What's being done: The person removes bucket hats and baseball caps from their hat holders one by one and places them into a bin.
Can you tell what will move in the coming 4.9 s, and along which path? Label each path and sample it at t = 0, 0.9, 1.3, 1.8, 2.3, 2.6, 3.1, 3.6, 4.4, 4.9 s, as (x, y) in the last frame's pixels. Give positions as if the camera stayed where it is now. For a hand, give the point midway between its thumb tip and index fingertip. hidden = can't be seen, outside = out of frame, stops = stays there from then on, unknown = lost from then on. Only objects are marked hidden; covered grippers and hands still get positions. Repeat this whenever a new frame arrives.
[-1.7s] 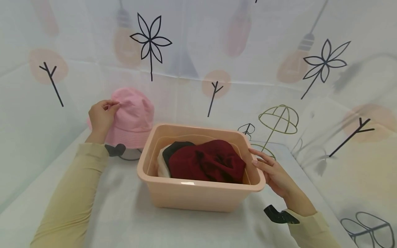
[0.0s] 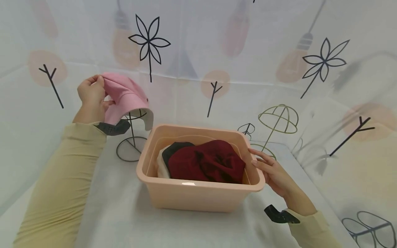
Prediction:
pink bucket hat: (125, 98) (149, 82) (163, 84) (187, 95) (201, 120) (206, 136) (219, 152) (221, 156) (222, 145) (223, 148)
left hand: (108, 74) (126, 55) (146, 52) (171, 58) (186, 76) (195, 95) (212, 118) (228, 134) (230, 138) (228, 143)

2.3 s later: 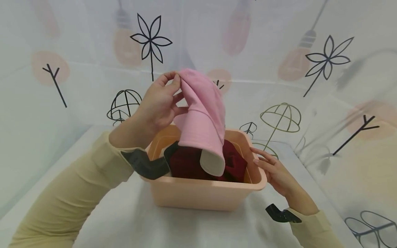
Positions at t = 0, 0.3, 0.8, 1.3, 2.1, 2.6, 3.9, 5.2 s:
pink bucket hat: (202, 118) (208, 134) (220, 150) (222, 155) (223, 144) (225, 146) (218, 156) (207, 153)
left hand: (187, 75) (197, 93) (213, 117) (229, 132) (231, 137) (230, 142) (219, 164) (191, 135)

